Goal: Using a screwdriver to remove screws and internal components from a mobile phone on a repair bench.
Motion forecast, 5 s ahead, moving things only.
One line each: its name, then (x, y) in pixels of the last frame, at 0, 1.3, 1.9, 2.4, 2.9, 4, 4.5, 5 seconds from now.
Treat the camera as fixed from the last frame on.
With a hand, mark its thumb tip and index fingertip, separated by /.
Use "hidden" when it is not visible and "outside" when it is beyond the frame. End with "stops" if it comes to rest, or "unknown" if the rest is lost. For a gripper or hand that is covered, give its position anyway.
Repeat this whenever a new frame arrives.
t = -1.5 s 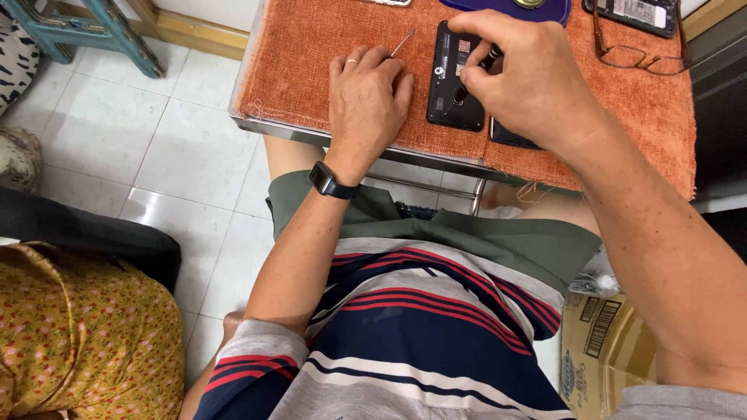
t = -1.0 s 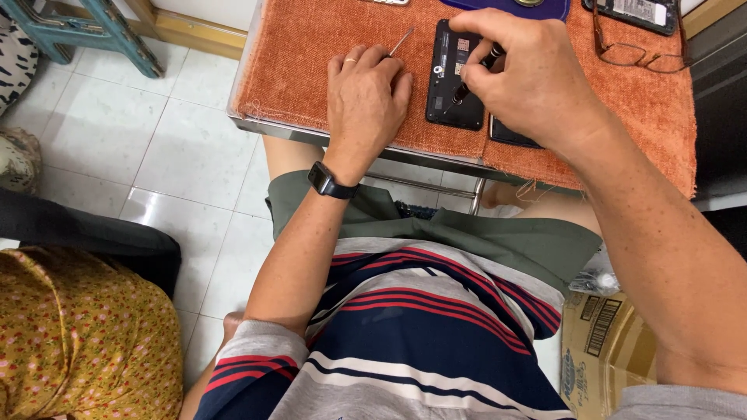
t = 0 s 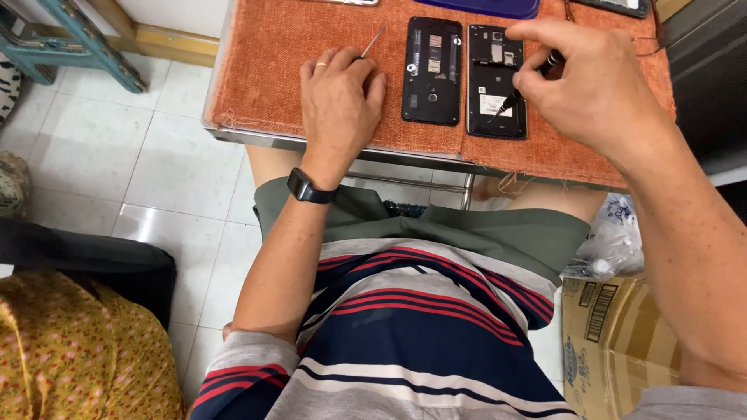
black precision screwdriver: (525, 86) (561, 93) (554, 107) (553, 111) (554, 116) (553, 120) stops
right hand: (528, 72)/(508, 35) (562, 58)/(572, 44) (566, 77)/(572, 67) (569, 76)/(573, 70) (568, 80)/(573, 73) (566, 84)/(572, 74) (565, 88)/(574, 76) (563, 90)/(580, 73)

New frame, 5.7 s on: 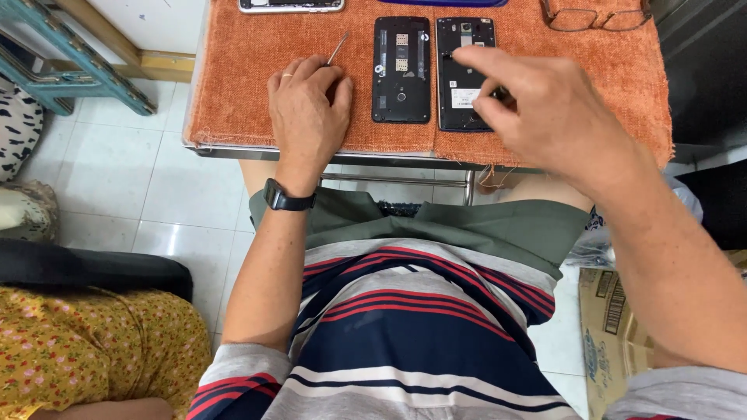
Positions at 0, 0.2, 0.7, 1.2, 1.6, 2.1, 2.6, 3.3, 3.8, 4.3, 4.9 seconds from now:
black precision screwdriver: (502, 97) (491, 87) (483, 86) (488, 89) (491, 88) (490, 87) (482, 94) (488, 93) (487, 91) (480, 97) (480, 93)
right hand: (486, 95)/(459, 54) (477, 87)/(454, 41) (471, 87)/(446, 41) (481, 86)/(450, 45) (477, 81)/(457, 40) (475, 83)/(457, 41) (487, 95)/(440, 55) (475, 85)/(449, 50) (482, 90)/(450, 45) (478, 101)/(434, 58) (478, 93)/(436, 59)

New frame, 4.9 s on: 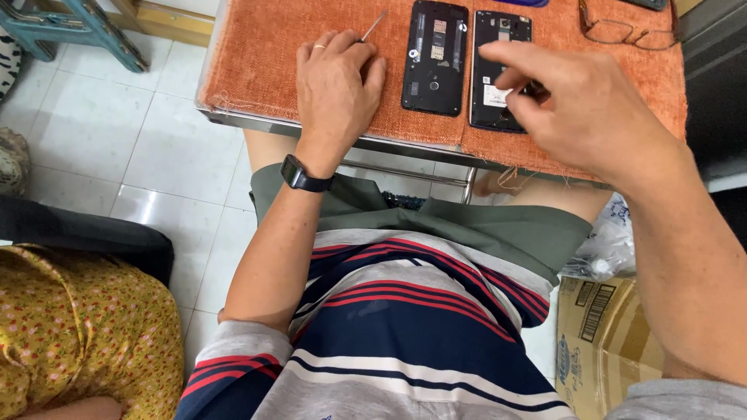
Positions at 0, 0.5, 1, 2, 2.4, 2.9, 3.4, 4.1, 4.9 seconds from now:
right hand: (523, 92)/(487, 51) (529, 81)/(499, 44) (521, 81)/(501, 49) (528, 79)/(504, 44) (524, 94)/(500, 42) (520, 78)/(511, 43) (521, 86)/(505, 37) (524, 85)/(509, 38) (524, 78)/(513, 39)

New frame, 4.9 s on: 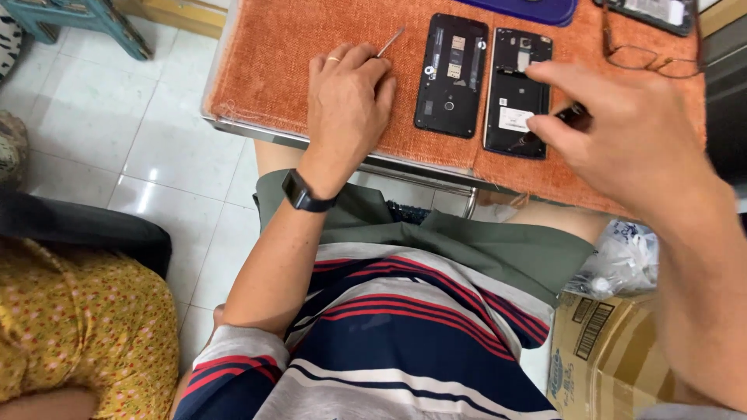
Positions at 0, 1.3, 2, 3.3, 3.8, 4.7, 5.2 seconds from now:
black precision screwdriver: (560, 119) (484, 55) (479, 55) (448, 17) (439, 19) (445, 21) (446, 28)
left hand: (392, 71)/(389, 71) (394, 67)/(387, 54) (394, 64)/(386, 53) (384, 75)/(378, 66) (380, 72)/(377, 74) (390, 77)/(386, 68) (387, 76)/(384, 73)
right hand: (544, 109)/(536, 68) (469, 55)/(469, 7) (462, 51)/(464, 15) (438, 20)/outside (422, 6)/outside (434, 20)/outside (438, 6)/outside

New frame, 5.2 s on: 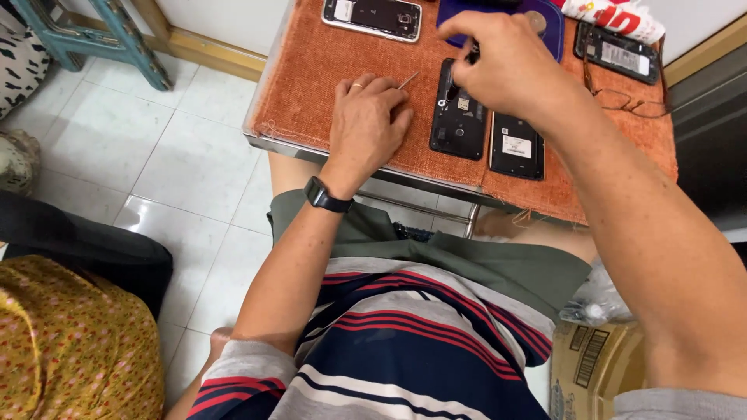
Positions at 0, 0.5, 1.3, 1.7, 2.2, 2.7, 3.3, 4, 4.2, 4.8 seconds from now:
left hand: (411, 106)/(407, 104) (412, 106)/(407, 106) (410, 106)/(406, 104) (409, 105)/(405, 108) (408, 104)/(403, 106) (406, 103)/(402, 107) (407, 101)/(402, 108) (406, 105)/(410, 94) (411, 107)/(411, 89) (416, 108)/(406, 97)
right hand: (458, 51)/(436, 36) (453, 62)/(445, 36) (465, 60)/(439, 33) (450, 55)/(444, 34) (448, 64)/(439, 36) (468, 65)/(448, 54) (467, 68)/(435, 39) (450, 64)/(437, 37) (462, 70)/(436, 31) (466, 66)/(439, 31)

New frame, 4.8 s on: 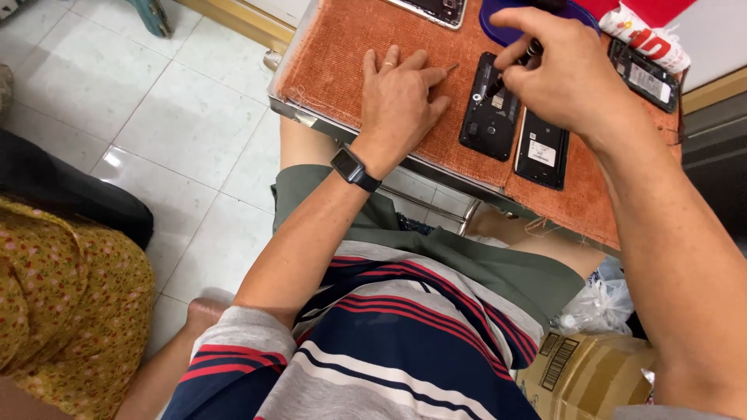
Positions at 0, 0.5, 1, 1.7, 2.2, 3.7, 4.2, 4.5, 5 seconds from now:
right hand: (517, 63)/(495, 22) (508, 69)/(496, 24) (506, 66)/(501, 20) (499, 58)/(491, 29) (506, 56)/(499, 14) (518, 68)/(514, 10) (509, 69)/(499, 15) (519, 63)/(500, 13) (500, 68)/(504, 15)

